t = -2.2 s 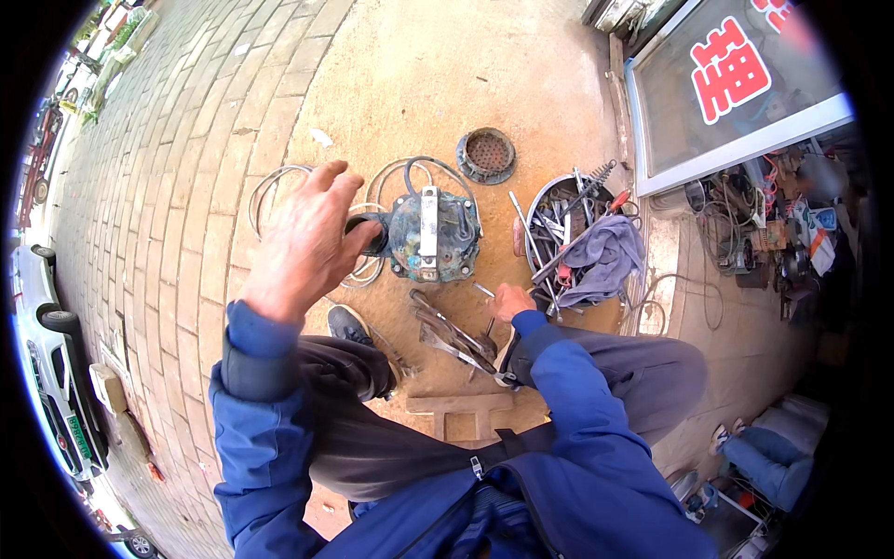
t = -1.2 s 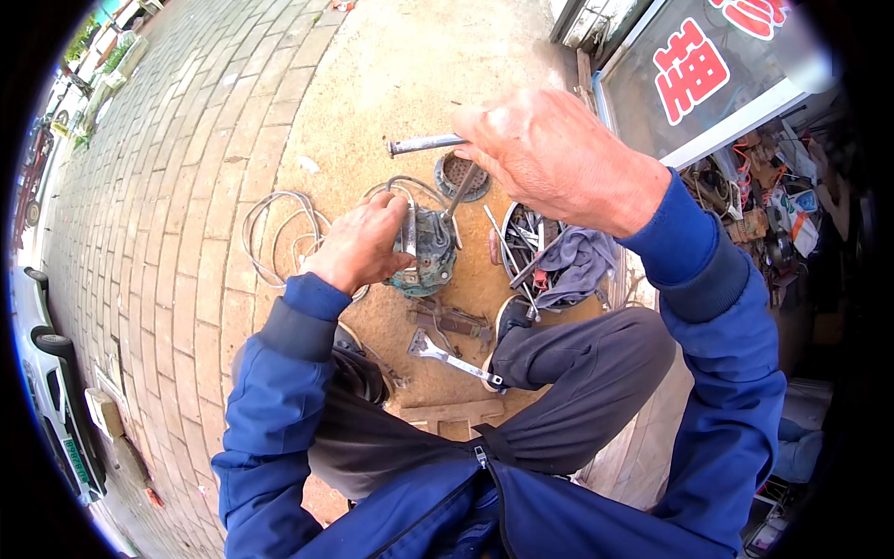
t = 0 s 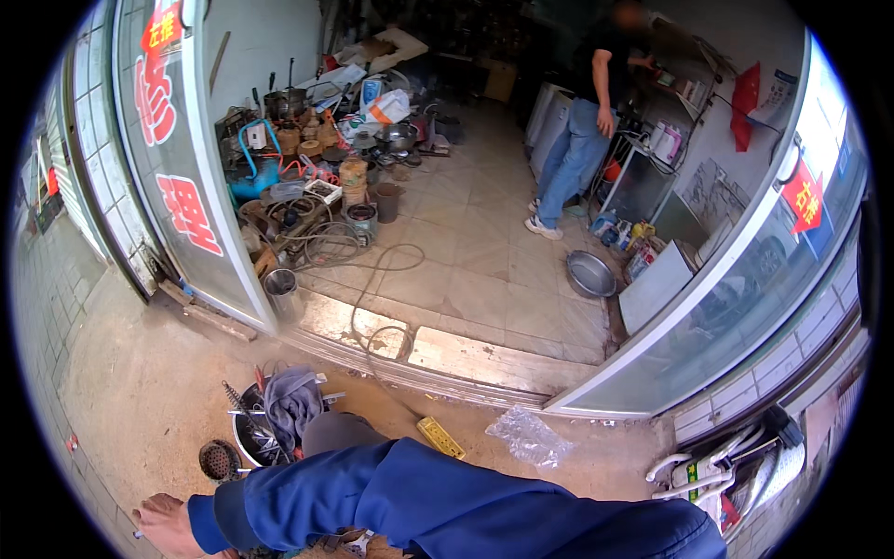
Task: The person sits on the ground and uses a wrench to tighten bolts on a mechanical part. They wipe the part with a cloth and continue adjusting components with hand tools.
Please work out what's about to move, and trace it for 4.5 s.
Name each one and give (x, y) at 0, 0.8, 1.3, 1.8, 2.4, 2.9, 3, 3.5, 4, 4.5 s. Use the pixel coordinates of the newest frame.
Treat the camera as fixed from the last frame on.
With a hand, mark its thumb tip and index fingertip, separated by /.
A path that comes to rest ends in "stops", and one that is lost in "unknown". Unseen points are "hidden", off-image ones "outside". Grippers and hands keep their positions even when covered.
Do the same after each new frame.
metal T-handle socket wrench: (141, 531) (185, 556) (182, 536) (172, 524) (164, 518) (156, 529) (158, 534) (166, 529) stops
left hand: (201, 493)/(193, 483) (222, 516)/(214, 509) (213, 505)/(214, 508) stops
right hand: (161, 534)/(156, 528) (178, 533)/(173, 521) (159, 514)/(152, 504) (145, 524)/(138, 496) (145, 499)/(149, 495) (146, 514)/(137, 499) (144, 508)/(135, 493) (153, 503)/(146, 491) (151, 511)/(146, 497) (150, 520)/(148, 502)

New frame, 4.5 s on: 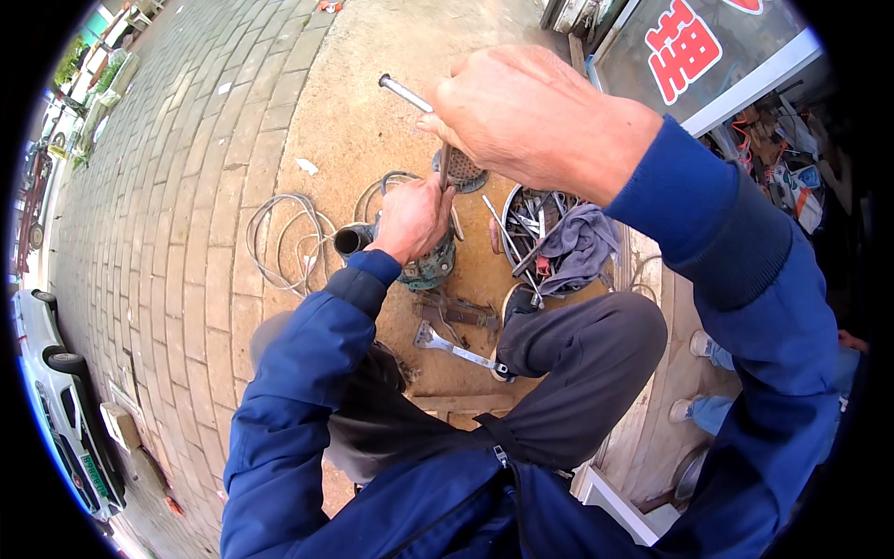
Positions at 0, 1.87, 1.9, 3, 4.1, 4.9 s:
metal T-handle socket wrench: (446, 151) (450, 164) (450, 154) (458, 149) (396, 101) (382, 176)
left hand: (452, 192)/(441, 192) (453, 195)/(439, 195) (453, 193)/(439, 194) (456, 192)/(441, 194) (450, 192)/(438, 191) (416, 246)/(407, 235)
right hand: (440, 120)/(471, 112) (437, 134)/(478, 125) (432, 123)/(475, 125) (420, 100)/(465, 128) (419, 120)/(438, 118) (357, 111)/(361, 101)

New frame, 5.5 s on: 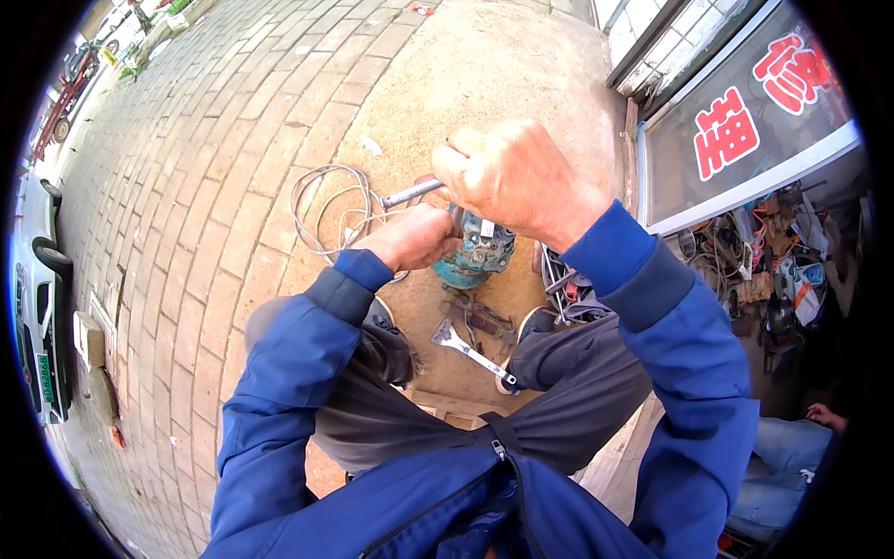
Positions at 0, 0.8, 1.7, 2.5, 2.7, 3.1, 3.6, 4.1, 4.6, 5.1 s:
metal T-handle socket wrench: (433, 186) (438, 203) (429, 195) (387, 223) (425, 165) (398, 247) (407, 202) (418, 152) (456, 235) (479, 227)
left hand: (455, 245)/(447, 242) (453, 247)/(455, 235) (463, 226)/(465, 232) (439, 248)/(456, 234) (452, 216)/(467, 211) (420, 249)/(441, 232) (427, 254)/(450, 240) (451, 245)/(472, 237) (447, 241)/(466, 231) (463, 244)/(467, 237)
right hand: (449, 174)/(468, 170) (463, 187)/(478, 186) (454, 210)/(469, 202) (448, 220)/(451, 203) (463, 219)/(462, 205) (448, 226)/(440, 211) (461, 229)/(463, 213) (466, 209)/(470, 193) (475, 198)/(480, 189) (491, 198)/(481, 182)

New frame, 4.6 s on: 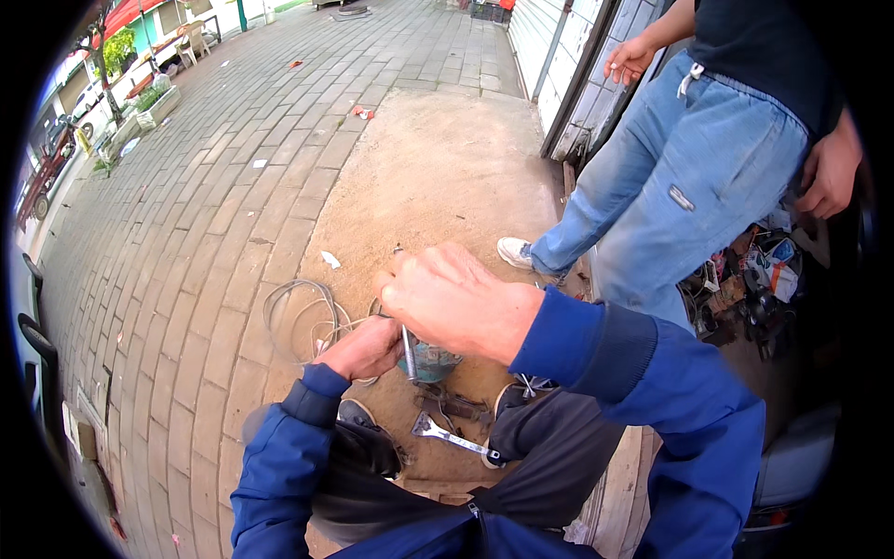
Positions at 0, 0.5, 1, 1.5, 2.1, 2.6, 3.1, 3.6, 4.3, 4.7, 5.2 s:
metal T-handle socket wrench: (407, 340) (425, 330) (427, 332) (421, 316) (422, 323) (391, 295) (418, 313) (425, 322) (418, 311) (413, 324) (398, 318)
left hand: (405, 344)/(421, 333) (418, 344)/(422, 338) (424, 338)/(424, 333) (425, 341)/(423, 338) (424, 343)/(430, 335) (425, 343)/(428, 335) (424, 332)/(432, 321) (424, 343)/(422, 341) (423, 342)/(419, 339) (424, 347)/(424, 343) (343, 319)/(341, 287)
right hand: (409, 312)/(412, 303) (423, 309)/(413, 297) (426, 311)/(424, 304) (421, 301)/(429, 294) (426, 310)/(427, 303) (419, 312)/(417, 294) (417, 315)/(424, 314) (414, 307)/(426, 293) (437, 305)/(417, 293) (424, 320)/(426, 295) (402, 323)/(415, 293)

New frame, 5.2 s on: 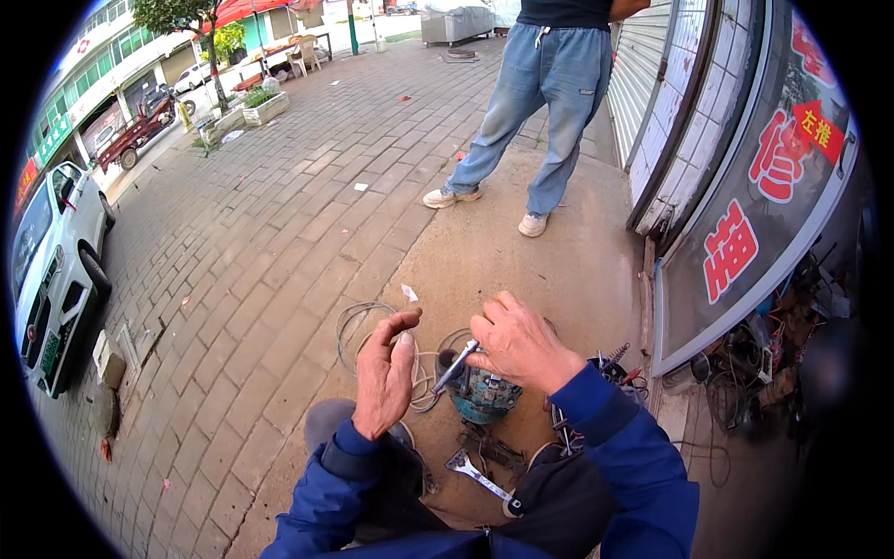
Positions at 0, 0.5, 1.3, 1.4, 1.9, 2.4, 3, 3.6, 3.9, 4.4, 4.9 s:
metal T-handle socket wrench: (465, 354) (453, 355) (439, 401) (426, 388) (438, 359) (451, 328) (467, 335) (454, 335) (454, 333) (474, 331) (475, 332)
left hand: (419, 343)/(423, 317) (448, 269)/(453, 270) (436, 242)/(467, 221) (409, 245)/(434, 217) (504, 373)/(473, 317) (402, 281)/(398, 253) (436, 230)/(448, 225) (466, 247)/(479, 250) (489, 244)/(499, 253) (537, 254)/(543, 266) (466, 244)/(480, 242)
right hand: (468, 359)/(485, 335) (465, 379)/(474, 349) (442, 342)/(478, 279) (433, 338)/(460, 277) (410, 332)/(434, 284) (449, 342)/(480, 316) (466, 366)/(478, 359) (438, 352)/(443, 359) (450, 341)/(449, 340) (468, 329)/(464, 324) (465, 342)/(457, 343)

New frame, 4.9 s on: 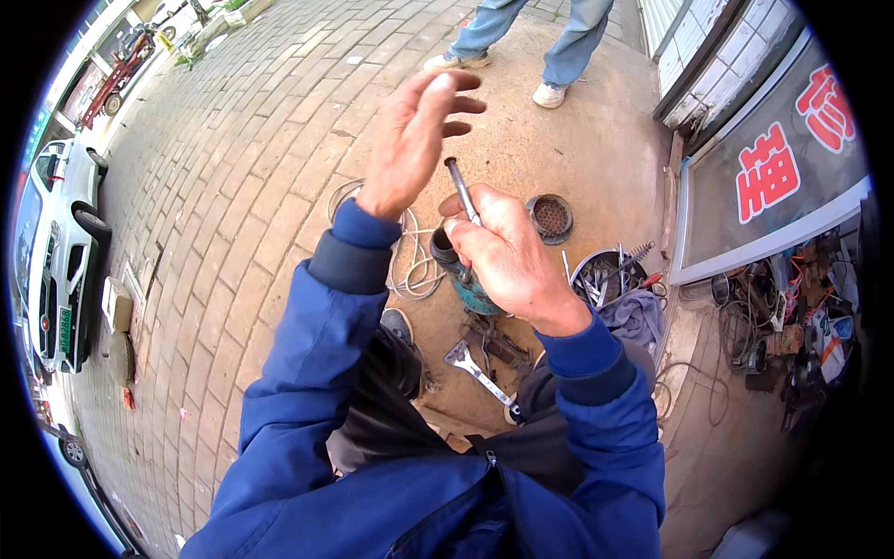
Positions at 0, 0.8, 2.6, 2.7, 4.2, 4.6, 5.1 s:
metal T-handle socket wrench: (469, 208) (589, 178) (525, 129) (507, 114) (563, 237) (552, 184) (565, 197)
left hand: (454, 86)/(478, 88) (566, 223)/(569, 200) (492, 153)/(482, 111) (492, 177)/(484, 136) (517, 249)/(524, 236) (511, 243)/(514, 233) (514, 241)/(518, 232)
right hand: (454, 222)/(446, 223) (581, 147)/(573, 164) (513, 143)/(518, 147) (515, 144)/(520, 148) (551, 211)/(562, 206) (572, 182)/(574, 183) (576, 195)/(586, 187)

